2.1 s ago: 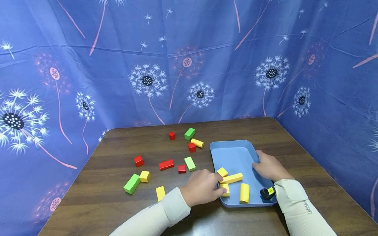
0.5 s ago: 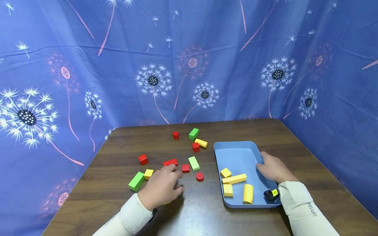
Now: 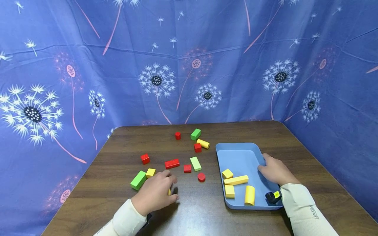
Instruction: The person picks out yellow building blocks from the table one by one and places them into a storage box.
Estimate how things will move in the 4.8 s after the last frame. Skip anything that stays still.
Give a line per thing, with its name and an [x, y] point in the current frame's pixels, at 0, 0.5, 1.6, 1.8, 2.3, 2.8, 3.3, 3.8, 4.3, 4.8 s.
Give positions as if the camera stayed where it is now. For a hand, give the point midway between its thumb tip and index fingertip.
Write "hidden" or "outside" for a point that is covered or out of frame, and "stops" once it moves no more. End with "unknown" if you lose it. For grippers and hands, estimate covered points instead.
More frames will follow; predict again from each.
flat yellow rectangular block: [169, 192] [170, 195] [173, 196] [175, 194] [185, 189] [193, 184] [203, 179] [210, 178] [216, 177] [223, 175]
left hand: [179, 192] [179, 199] [173, 199] [176, 197] [186, 192] [193, 185] [202, 183] [209, 185] [215, 186] [220, 180]

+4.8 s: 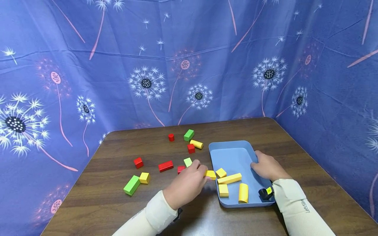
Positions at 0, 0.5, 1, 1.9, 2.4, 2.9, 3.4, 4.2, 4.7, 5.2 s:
flat yellow rectangular block: [210, 175] [220, 171] [223, 175] [225, 181] [228, 187] [232, 189] [235, 189] stops
left hand: [212, 180] [220, 174] [224, 175] [229, 180] [233, 186] [233, 190] [233, 192] stops

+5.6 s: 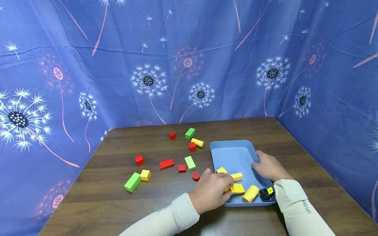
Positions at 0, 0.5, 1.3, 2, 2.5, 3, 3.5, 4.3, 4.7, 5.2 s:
left hand: [237, 192] [238, 195] [242, 199] [240, 201] [239, 201] [236, 199] [237, 199] [229, 181] [224, 170] [222, 160]

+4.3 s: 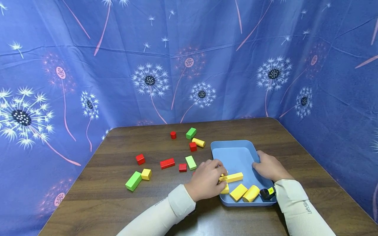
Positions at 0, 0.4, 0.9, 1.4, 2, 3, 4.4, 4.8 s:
red cube block: [193, 147] [193, 147] [193, 147] [193, 147] [193, 147] [193, 147] [183, 151] [183, 154]
left hand: [230, 181] [225, 170] [223, 160] unknown

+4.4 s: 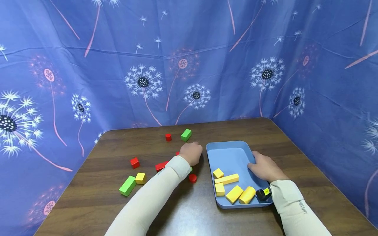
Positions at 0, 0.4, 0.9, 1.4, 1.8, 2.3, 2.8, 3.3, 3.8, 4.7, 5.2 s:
slim yellow cylinder block: hidden hidden hidden [203, 150] [210, 154] [215, 158] [216, 161] [216, 162] stops
left hand: [201, 155] [201, 155] [199, 152] [206, 148] [216, 152] [221, 159] [221, 163] stops

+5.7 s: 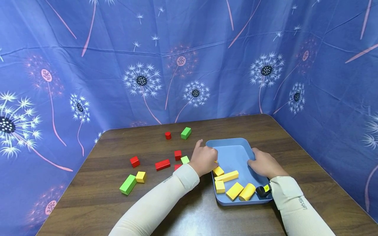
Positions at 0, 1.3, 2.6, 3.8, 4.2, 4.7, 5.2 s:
left hand: [220, 164] [221, 163] [189, 161] [169, 164] [163, 166] [156, 170] [152, 174]

